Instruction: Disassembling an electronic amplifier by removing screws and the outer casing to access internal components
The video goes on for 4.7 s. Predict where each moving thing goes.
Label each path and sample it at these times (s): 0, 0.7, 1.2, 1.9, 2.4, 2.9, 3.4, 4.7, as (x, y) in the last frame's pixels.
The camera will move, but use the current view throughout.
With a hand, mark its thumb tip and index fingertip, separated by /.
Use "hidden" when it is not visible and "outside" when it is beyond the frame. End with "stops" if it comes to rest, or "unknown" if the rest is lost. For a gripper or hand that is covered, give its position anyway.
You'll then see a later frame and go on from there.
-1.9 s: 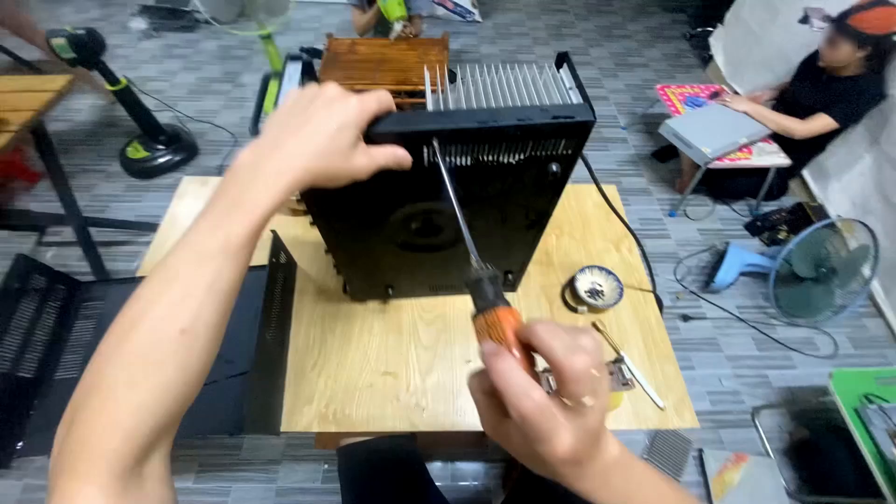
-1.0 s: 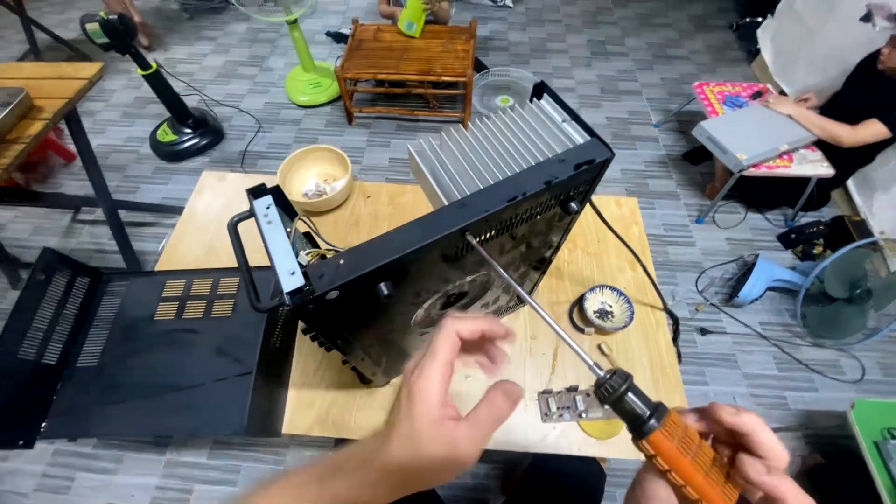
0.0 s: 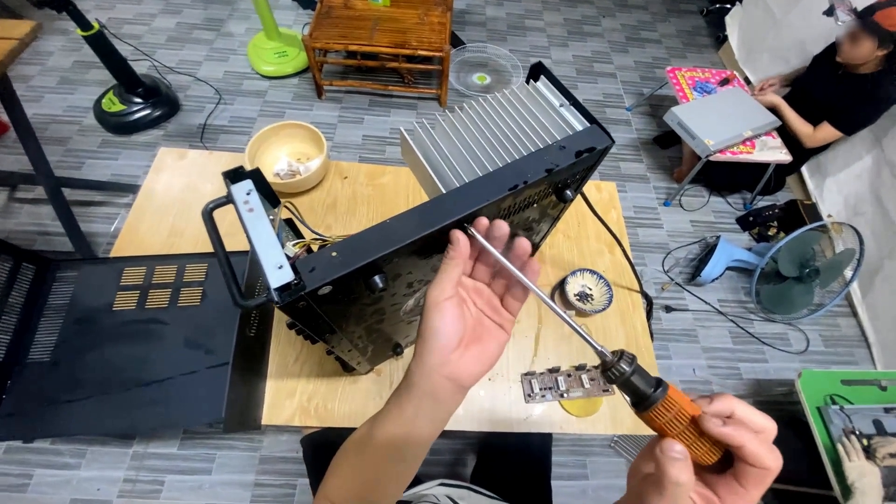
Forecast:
orange-handled screwdriver: (613, 364) (605, 383) (676, 424) (674, 394) (672, 386) (670, 388) (669, 387) (674, 484)
left hand: (456, 236)/(484, 225) (472, 237)/(485, 233) (552, 301)/(571, 291) (545, 333)/(543, 327) (596, 302)/(596, 301) (589, 292)/(594, 298) (593, 300)/(593, 302) (544, 404)/(545, 397)
right hand: (681, 437)/(716, 427) (706, 457)/(740, 431) (742, 479)/(763, 474) (718, 424)/(713, 427) (717, 408)/(709, 408) (718, 412)/(710, 408) (716, 410)/(708, 406) outside

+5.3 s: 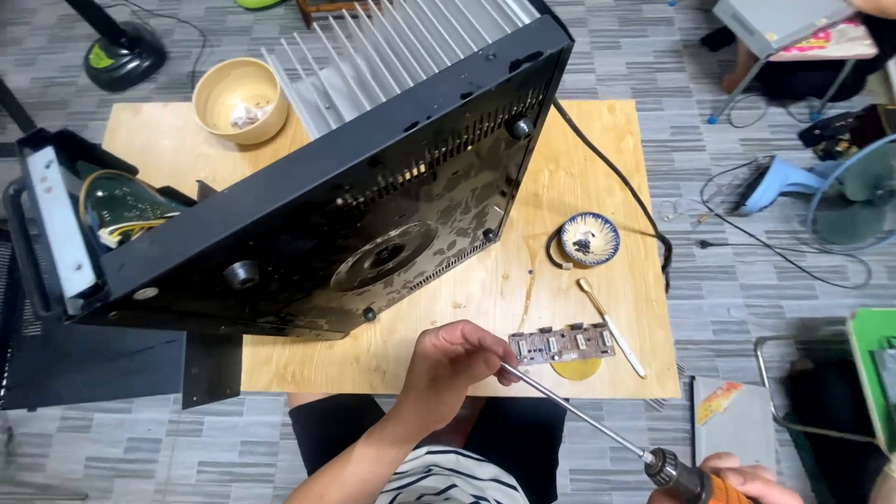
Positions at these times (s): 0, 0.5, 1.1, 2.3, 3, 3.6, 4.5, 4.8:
orange-handled screwdriver: (651, 459) (632, 432) (642, 316) (655, 328) (652, 354) (651, 354) (650, 354) (627, 373)
small metal screw: (498, 363) (500, 299) (494, 138) (487, 138) (487, 141) (485, 142) (509, 162) (499, 160)
left hand: (501, 357)/(504, 358) (500, 293)/(503, 296) (494, 149)/(501, 131) (487, 146)/(500, 133) (488, 151)/(499, 137) (493, 161)/(516, 143) (518, 180)/(532, 169) (509, 188)/(532, 161)
right hand: (696, 488)/(734, 485) (691, 468)/(681, 447) (667, 392)/(721, 393) (683, 399)/(728, 393) (693, 427)/(742, 405) unknown

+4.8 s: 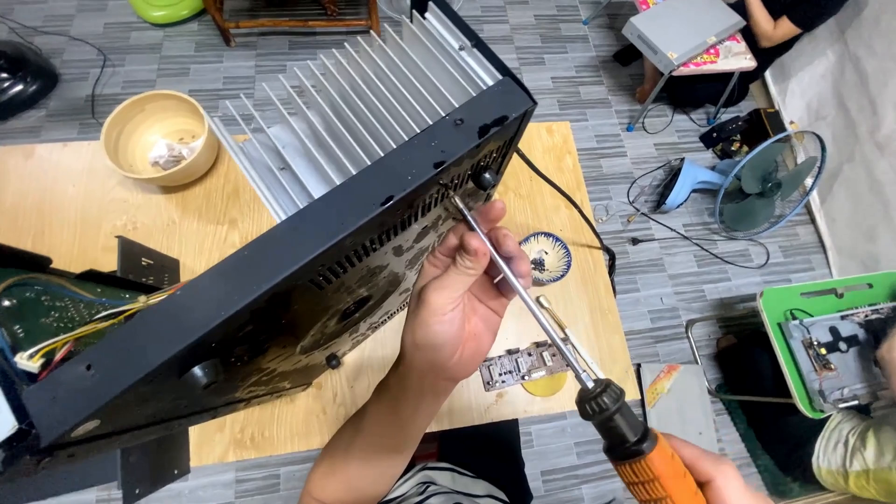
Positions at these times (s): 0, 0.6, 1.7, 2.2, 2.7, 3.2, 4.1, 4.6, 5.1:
black amplifier chassis with silver heatsink: (269, 256) (269, 256) (269, 256) (274, 277) (274, 274) (278, 270) (256, 271) (243, 274) (242, 278)
orange-handled screwdriver: (595, 392) (606, 380) (582, 363) (626, 353) (617, 365) (620, 376) (624, 382) (626, 390) (616, 386)
small metal screw: (452, 195) (456, 193) (438, 191) (450, 193) (456, 192) (460, 198) (463, 194) (473, 194) (464, 190)
left hand: (479, 244)/(499, 214) (487, 240)/(505, 218) (358, 443)/(305, 229) (371, 265)/(326, 83) (370, 264)/(323, 79) (375, 265)/(334, 85) (370, 261)/(327, 91) stops
right hand: outside/(631, 428) (662, 486)/(657, 435) (582, 457)/(604, 410) (710, 418)/(681, 416) (669, 444)/(656, 421) (683, 431)/(637, 412) (655, 410)/(661, 403) (648, 425)/(653, 423) (644, 416)/(617, 439)

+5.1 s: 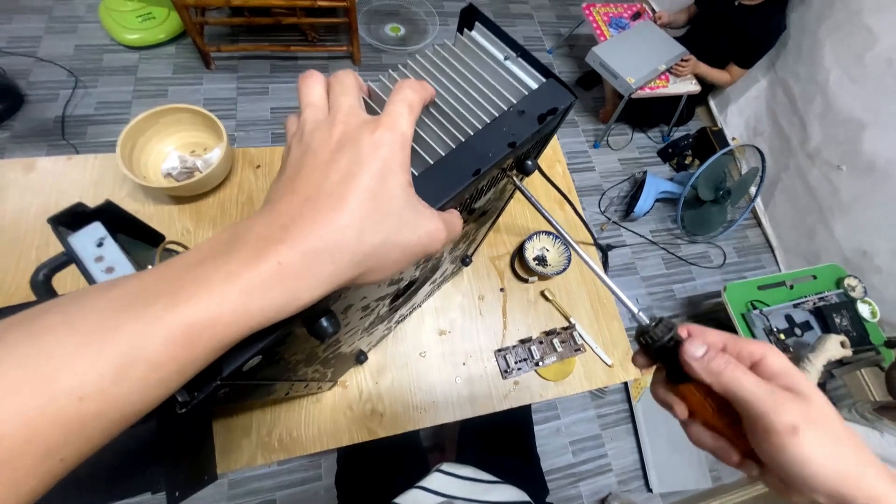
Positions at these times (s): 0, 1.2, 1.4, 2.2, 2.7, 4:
black amplifier chassis with silver heatsink: (343, 245) (351, 242) (357, 238) (385, 242) (385, 237) (359, 238)
orange-handled screwdriver: (651, 329) (668, 299) (654, 314) (635, 326) (638, 319) (623, 320)
right hand: (678, 349)/(655, 374) (663, 328)/(697, 326) (662, 347)/(659, 330) (644, 344)/(635, 382) (667, 318)/(652, 375) (633, 333)/(617, 377)

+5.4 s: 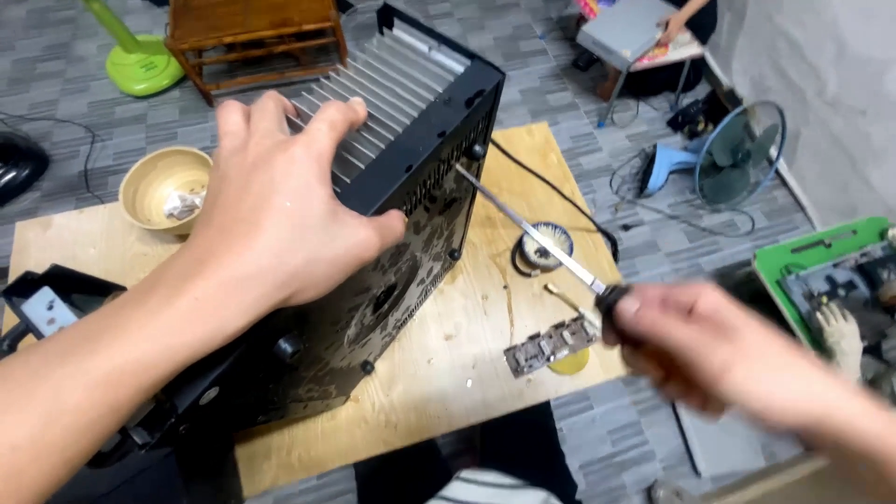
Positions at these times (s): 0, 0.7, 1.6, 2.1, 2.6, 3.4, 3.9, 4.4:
orange-handled screwdriver: (605, 293) (621, 270) (607, 288) (603, 296) (675, 325) (652, 311) stops
left hand: (406, 222)/(357, 101) (404, 219)/(355, 101) (400, 221)/(366, 128) (411, 220)/(362, 106) outside/(570, 438) (554, 242)/(556, 244) (548, 235)/(556, 241) (535, 237)/(540, 238)
right hand: (608, 310)/(611, 349) (613, 315)/(636, 263) (617, 308)/(609, 315) (622, 285)/(608, 346) (655, 340)/(652, 349) (634, 323)/(626, 323) stops

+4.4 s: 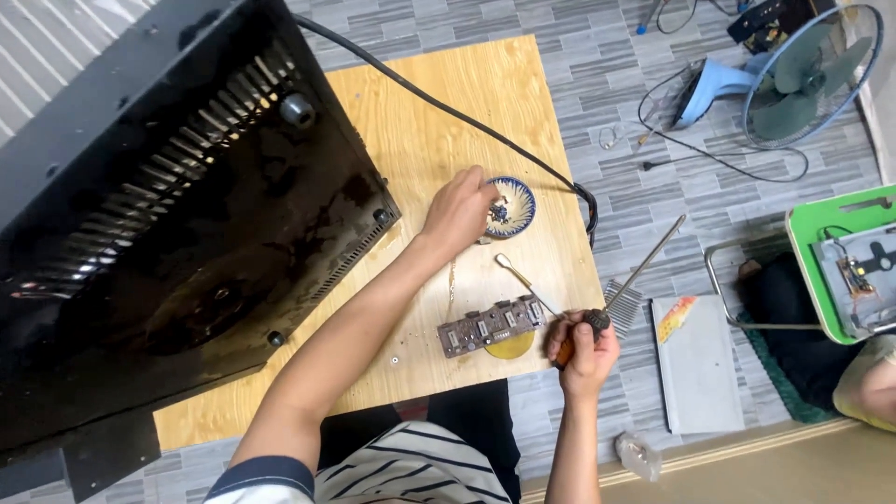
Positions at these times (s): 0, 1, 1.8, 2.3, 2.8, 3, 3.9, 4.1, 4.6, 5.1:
left hand: (486, 203)/(493, 205) (481, 204)/(492, 206) (508, 206)/(508, 205) (489, 223)/(491, 230) (432, 271)/(435, 257) (450, 277)/(455, 259) (457, 259)/(451, 252) (473, 222)/(476, 213) (499, 211)/(499, 209) (494, 200)/(495, 204)

